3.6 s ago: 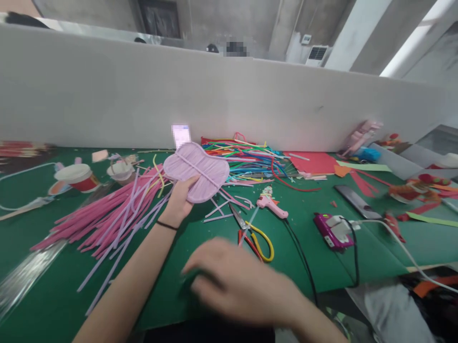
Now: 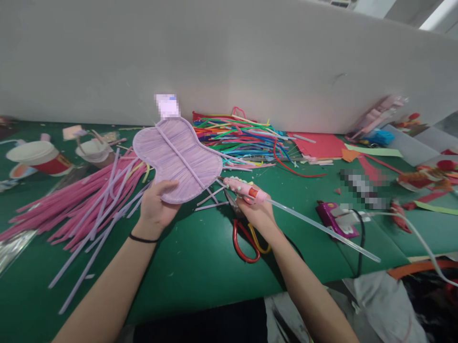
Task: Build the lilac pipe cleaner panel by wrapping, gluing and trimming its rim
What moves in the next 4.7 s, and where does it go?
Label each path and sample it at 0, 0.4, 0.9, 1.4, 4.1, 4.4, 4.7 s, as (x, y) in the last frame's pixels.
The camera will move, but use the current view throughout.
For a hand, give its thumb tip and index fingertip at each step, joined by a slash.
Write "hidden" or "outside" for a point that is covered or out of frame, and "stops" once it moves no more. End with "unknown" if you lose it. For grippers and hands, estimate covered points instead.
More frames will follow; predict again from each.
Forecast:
pink hot glue gun: (245, 190) (248, 188) (251, 187) (254, 186) hidden hidden (246, 193)
right hand: (238, 198)/(233, 191) (241, 198)/(234, 189) (244, 195)/(237, 186) (240, 191)/(239, 184) unknown

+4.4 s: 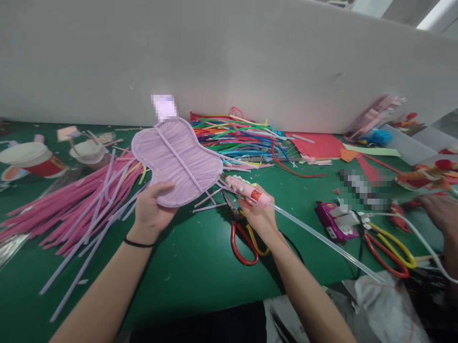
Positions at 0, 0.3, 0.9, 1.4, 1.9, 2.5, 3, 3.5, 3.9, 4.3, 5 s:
lilac pipe cleaner panel: (177, 162) (177, 161) (177, 161) (177, 162) (177, 161) (177, 162) (179, 163) (163, 156) (172, 160) (178, 166) (186, 163)
pink hot glue gun: hidden (244, 194) (238, 198) (233, 202) (233, 202) (237, 198) (245, 191) (251, 187) (262, 186) (262, 193) (262, 193)
left hand: (177, 184)/(170, 164) (177, 183)/(168, 162) (178, 183)/(170, 167) (178, 183)/(171, 163) (179, 184)/(171, 164) (179, 184)/(173, 164) (174, 182)/(171, 164) (160, 178)/(156, 160) (170, 178)/(164, 164) (180, 175)/(178, 168) (170, 151)/(155, 114)

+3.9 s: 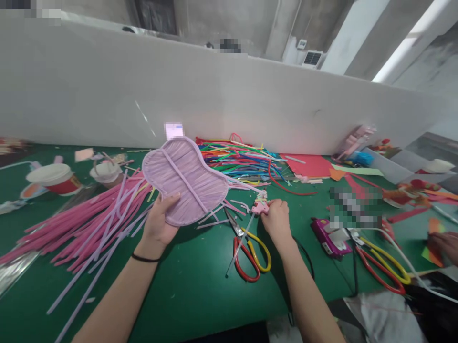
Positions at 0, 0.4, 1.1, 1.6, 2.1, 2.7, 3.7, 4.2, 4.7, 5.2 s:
lilac pipe cleaner panel: (185, 180) (190, 186) (201, 184) (204, 192) (219, 199) (220, 194) (219, 186) (221, 183) (228, 178) (229, 179)
left hand: (183, 196)/(177, 184) (192, 193)/(189, 187) (195, 177)/(189, 153) (206, 174)/(205, 176) (219, 183)/(215, 195) (215, 174)/(213, 175) (208, 168)/(207, 168) (210, 168)/(208, 169) (205, 168)/(205, 166) (205, 169)/(206, 168)
right hand: (266, 213)/(268, 204) (207, 220)/(212, 204) (228, 194)/(227, 190) (235, 171)/(236, 154) (251, 156)/(254, 154) (241, 162)/(240, 164) (241, 161)/(235, 160) (244, 158)/(235, 157) (255, 156)/(246, 152) (254, 156)/(247, 155)

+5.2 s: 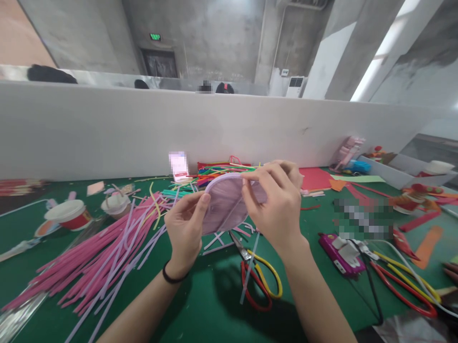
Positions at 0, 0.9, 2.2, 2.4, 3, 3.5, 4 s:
lilac pipe cleaner panel: (229, 203) (220, 210) (210, 204) (209, 203) (196, 220) (201, 223) (206, 224)
left hand: (207, 196)/(208, 194) (202, 197)/(207, 201) (181, 186)/(184, 192) (178, 184)/(185, 185) (187, 194)/(189, 196) (197, 203)/(198, 205) (202, 210)/(206, 203)
right hand: (248, 181)/(242, 181) (240, 189)/(230, 185) (239, 185)/(225, 175) (240, 185)/(224, 175) (222, 204)/(200, 196) (211, 208)/(208, 200) (220, 203)/(217, 203)

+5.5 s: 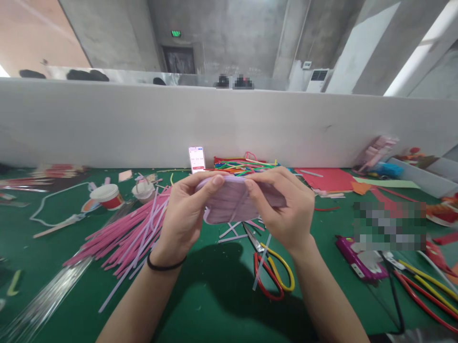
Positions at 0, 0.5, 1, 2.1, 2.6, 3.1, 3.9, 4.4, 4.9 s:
lilac pipe cleaner panel: (238, 198) (235, 201) (234, 206) (236, 210) (235, 196) (232, 208) (232, 215) (233, 212) (231, 204)
left hand: (226, 176)/(226, 177) (234, 187)/(232, 179) (235, 194)/(233, 190) (240, 197)/(236, 191) (230, 185)/(227, 182) (232, 187)/(228, 183) (228, 206)/(222, 212) (224, 206)/(217, 213) (214, 200)/(215, 205)
right hand: (250, 184)/(246, 184) (248, 188)/(244, 186) (242, 195)/(238, 193) (247, 196)/(241, 195) (261, 174)/(254, 176) (249, 181)/(249, 185) (249, 182)/(248, 183) (256, 175)/(247, 189) (245, 205)/(246, 201)

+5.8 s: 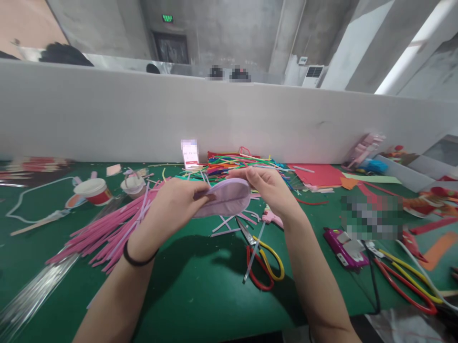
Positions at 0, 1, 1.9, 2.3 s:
lilac pipe cleaner panel: (225, 198) (217, 170) (218, 177) (217, 174)
left hand: (213, 195)/(208, 203) (206, 166)/(203, 167) (205, 164)/(211, 167) (214, 176)/(215, 172)
right hand: (242, 168)/(228, 178) (236, 169)/(258, 143) (234, 170)/(234, 173) (231, 168)/(230, 171)

